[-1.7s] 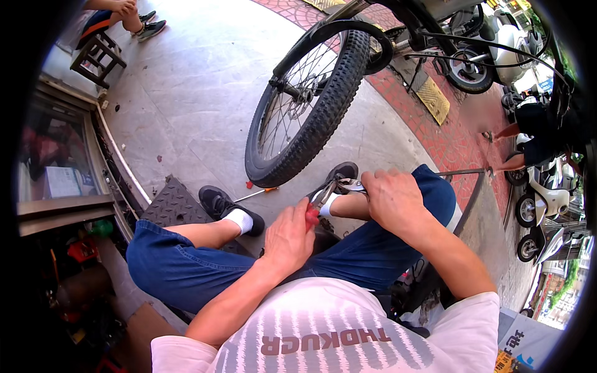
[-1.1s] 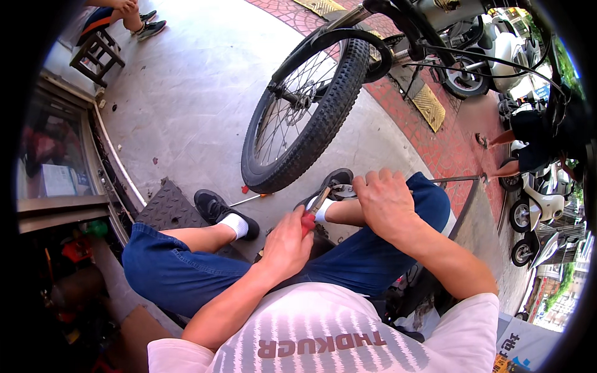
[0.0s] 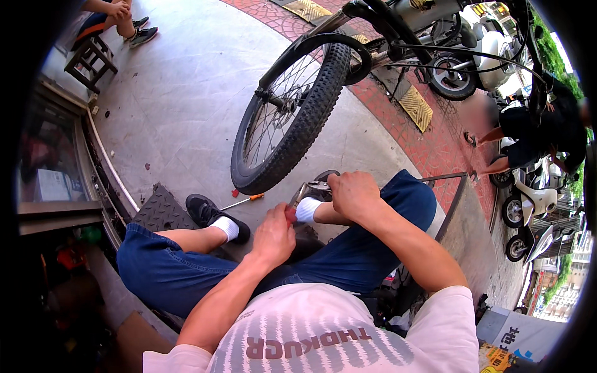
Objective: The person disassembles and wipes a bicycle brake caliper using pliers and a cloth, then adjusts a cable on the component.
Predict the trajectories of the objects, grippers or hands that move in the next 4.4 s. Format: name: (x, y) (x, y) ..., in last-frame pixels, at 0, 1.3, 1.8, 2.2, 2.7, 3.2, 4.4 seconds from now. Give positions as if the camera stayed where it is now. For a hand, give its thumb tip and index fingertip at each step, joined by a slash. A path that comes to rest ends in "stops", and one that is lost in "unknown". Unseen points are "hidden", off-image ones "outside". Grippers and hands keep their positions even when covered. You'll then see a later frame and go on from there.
red-handled combination pliers: (291, 212) (296, 219) (291, 214) (290, 212) (296, 213) (291, 213) (374, 226)
rusty slip-joint pliers: (327, 189) (343, 220) (339, 215) (339, 210) (342, 208) (337, 211) (467, 255)
left hand: (289, 226)/(285, 205) (312, 229)/(307, 208) (309, 225)/(303, 204) (310, 224)/(302, 201) (315, 219)/(306, 201) (308, 219)/(302, 202) (382, 238)/(373, 210)
right hand: (337, 190)/(339, 188) (348, 209)/(341, 197) (346, 205)/(338, 195) (346, 201)/(335, 183) (341, 204)/(333, 172) (338, 214)/(331, 177) (407, 251)/(424, 235)

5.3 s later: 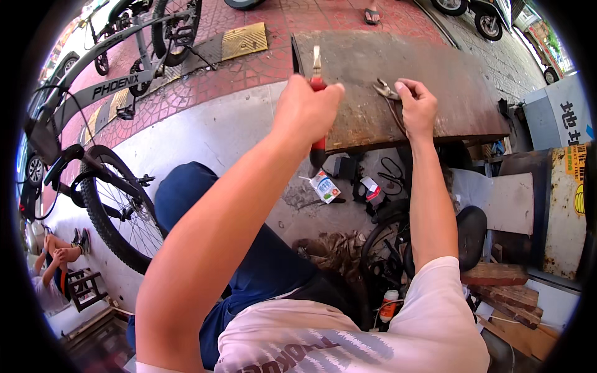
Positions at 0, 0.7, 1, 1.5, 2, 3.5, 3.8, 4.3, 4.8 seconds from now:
red-handled combination pliers: (318, 93) (374, 103) stops
rusty slip-joint pliers: (392, 101) (392, 101) (392, 101) (392, 101) (392, 101) hidden hidden hidden (430, 206)
dirty brown rag: (328, 254) (328, 254) (330, 255) (313, 258) (224, 248) (168, 146) (178, 153) (176, 172) (179, 190)
left hand: (337, 92)/(324, 96) (288, 109)/(290, 109) (322, 159)/(326, 158) (357, 198)/(360, 189) (407, 252)/(404, 241) (155, 157)/(155, 139) (148, 170)/(153, 149) (150, 191)/(147, 183) (179, 205)/(187, 187)
right hand: (397, 84)/(396, 84) (374, 217)/(380, 218) (353, 239)/(357, 244) (402, 200)/(393, 211) (435, 207)/(424, 223) (431, 114)/(434, 119) (411, 182)/(412, 186) (370, 204)/(374, 203) (435, 212)/(432, 220)

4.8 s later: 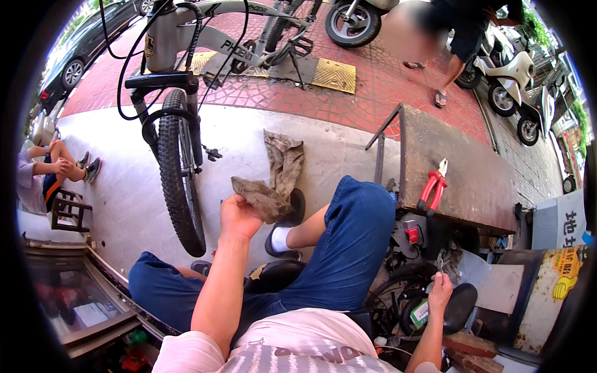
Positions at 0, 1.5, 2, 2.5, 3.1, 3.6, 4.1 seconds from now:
rusty slip-joint pliers: (440, 267) (299, 238) (293, 242) (291, 247) (328, 211) (295, 219) (267, 216)
dirty brown rag: (273, 182) (248, 203) (242, 206) (233, 203) (242, 210) (245, 205) (237, 196)
left hand: (245, 191)/(257, 180) (269, 234)/(257, 237) (263, 237)/(251, 243) (263, 244)/(247, 242) (227, 193)/(245, 200) (255, 213)/(246, 220) (230, 196)/(242, 185)
right hand: (440, 273)/(435, 279) (304, 222)/(320, 236) (299, 228)/(317, 239) (301, 237)/(310, 242) (338, 228)/(344, 220) (303, 231)/(313, 226) (275, 238)/(276, 217)

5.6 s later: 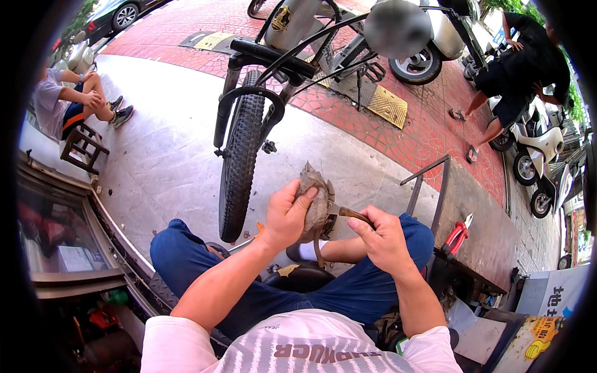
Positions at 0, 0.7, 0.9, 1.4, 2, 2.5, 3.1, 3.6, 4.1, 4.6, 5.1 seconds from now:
rusty slip-joint pliers: (337, 215) (339, 217) (340, 222) (329, 214) (415, 197) (513, 305) (481, 344) (463, 312) (444, 300) (440, 303) (508, 294)
dirty brown rag: (315, 202) (311, 209) (310, 209) (300, 219) (367, 141) (492, 271) (475, 325) (467, 301) (440, 290) (441, 290) (392, 320)
left hand: (314, 190)/(315, 190) (315, 193)/(322, 187) (316, 203)/(325, 198) (306, 185)/(315, 186) (376, 106)/(382, 101) (501, 261)/(509, 256) (490, 304)/(493, 305) (473, 287)/(470, 292) (453, 271)/(455, 275) (456, 282)/(460, 281) (465, 283)/(464, 279)
right hand: (351, 221)/(357, 225) (352, 223)/(356, 230) (357, 221)/(362, 234) (348, 221)/(352, 231) (436, 220)/(426, 229) (506, 314)/(488, 320) (486, 353)/(471, 354) (467, 323)/(458, 332) (449, 311)/(442, 318) (447, 313)/(443, 320) (509, 312)/(504, 303)

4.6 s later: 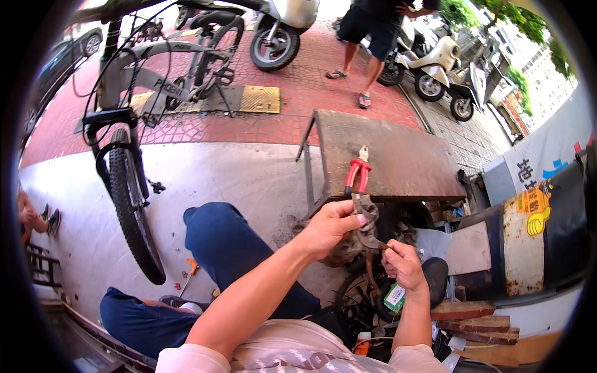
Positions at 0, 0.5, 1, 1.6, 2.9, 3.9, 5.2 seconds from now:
rusty slip-joint pliers: (373, 245) (427, 213) (379, 144) (384, 167) hidden hidden (373, 173)
dirty brown rag: (353, 233) (334, 286) (334, 286) hidden hidden hidden hidden
gray mountain bike with knobby front wheel: (133, 200) (133, 200) (132, 194) (114, 191) (102, 197) (101, 195) (107, 191)
black brake caliper: (158, 187) (158, 187) (158, 187) (158, 187) (158, 187) (158, 187) (139, 234)
left hand: (366, 217)/(373, 214) (352, 211)/(351, 208) (145, 256)/(119, 241) (73, 219)/(63, 204) (72, 227)/(60, 217) (75, 225)/(61, 211) (85, 227)/(82, 231)
right hand: (388, 251)/(390, 260) (461, 212)/(447, 207) (429, 133)/(423, 138) (394, 159)/(399, 172) (193, 277)/(190, 273) (188, 292)/(187, 285) (138, 223)/(152, 225)

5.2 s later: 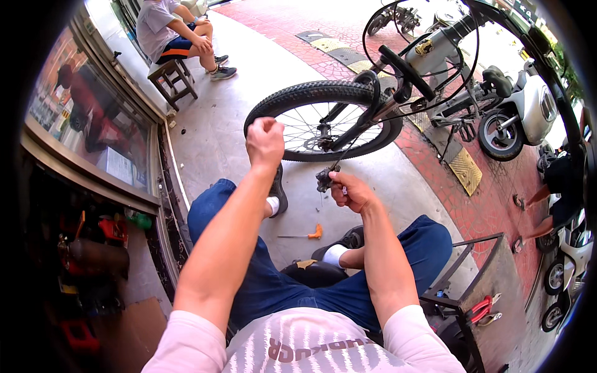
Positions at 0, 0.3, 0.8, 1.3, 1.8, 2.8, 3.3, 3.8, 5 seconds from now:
black brake caliper: (325, 180) (336, 187) (337, 171) (335, 166) (352, 180) (356, 185) stops
small red brake pad: hidden hidden (358, 203) (361, 184) (370, 181) (365, 190) (365, 187) hidden hidden
left hand: (285, 122)/(272, 119) (341, 169)/(342, 174) (324, 162)/(336, 166) (322, 159)/(333, 168) (344, 179)/(352, 182) (348, 188)/(354, 187) (349, 187)/(355, 187) (352, 187)/(358, 187) (353, 189)/(356, 185)
right hand: (331, 173)/(342, 187) (345, 178)/(346, 196) (366, 208)/(363, 203) (369, 189)/(366, 186) (381, 188)/(375, 183) (372, 200)/(373, 189) (371, 199)/(372, 188) stops

